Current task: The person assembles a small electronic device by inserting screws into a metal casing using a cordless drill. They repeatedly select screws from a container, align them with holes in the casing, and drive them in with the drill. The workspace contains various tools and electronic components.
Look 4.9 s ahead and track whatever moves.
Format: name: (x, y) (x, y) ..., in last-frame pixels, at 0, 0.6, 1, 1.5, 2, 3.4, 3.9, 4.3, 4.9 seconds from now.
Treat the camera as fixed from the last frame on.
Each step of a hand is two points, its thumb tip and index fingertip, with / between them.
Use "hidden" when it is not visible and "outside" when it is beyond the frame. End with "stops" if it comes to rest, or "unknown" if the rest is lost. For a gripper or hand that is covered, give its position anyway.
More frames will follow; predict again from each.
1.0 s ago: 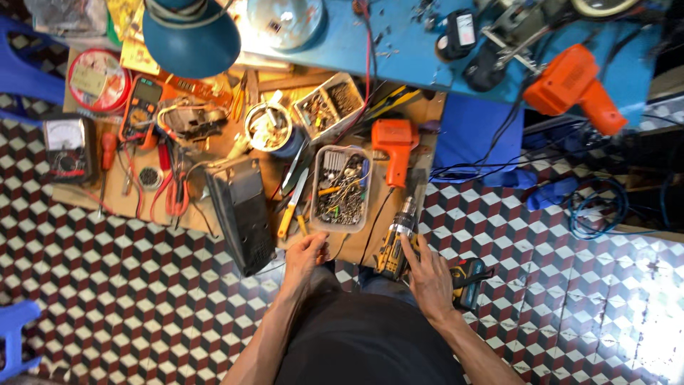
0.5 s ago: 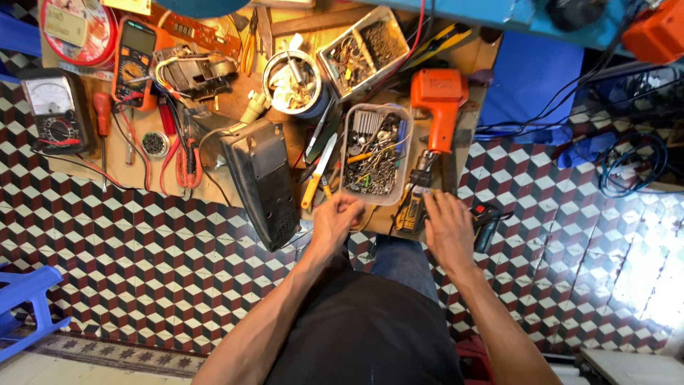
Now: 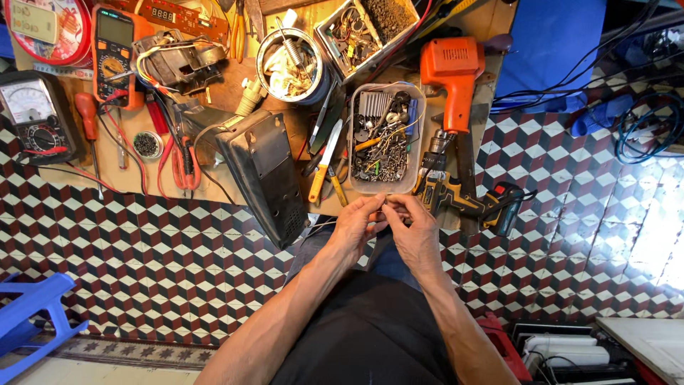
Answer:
left hand: (379, 197)/(381, 204) (376, 183)/(376, 184) (374, 176)/(375, 180) (386, 168)/(392, 159) (376, 148)/(394, 134) (372, 183)/(381, 177) (368, 177)/(368, 179) (372, 176)/(386, 168) (381, 176)/(381, 174)
right hand: (385, 207)/(389, 198) (419, 194)/(417, 192) stops

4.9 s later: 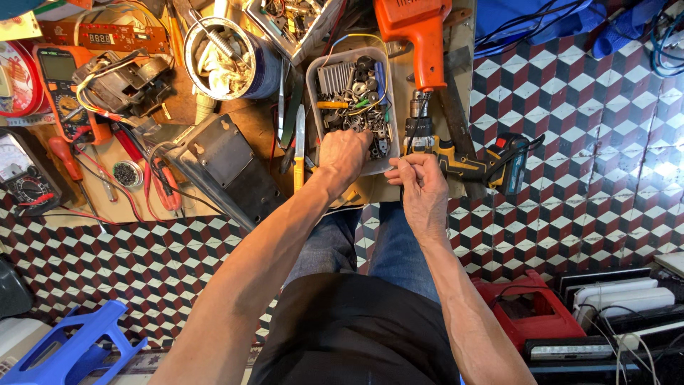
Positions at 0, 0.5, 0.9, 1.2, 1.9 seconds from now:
left hand: (365, 149)/(364, 146) (363, 148)/(361, 140) (364, 143)/(359, 143) (367, 138)/(360, 139) (348, 146)/(357, 156)
right hand: (403, 161)/(402, 161) (401, 159)/(399, 161) (402, 159)/(400, 160) (403, 160)/(401, 161) (384, 141)/(380, 139)

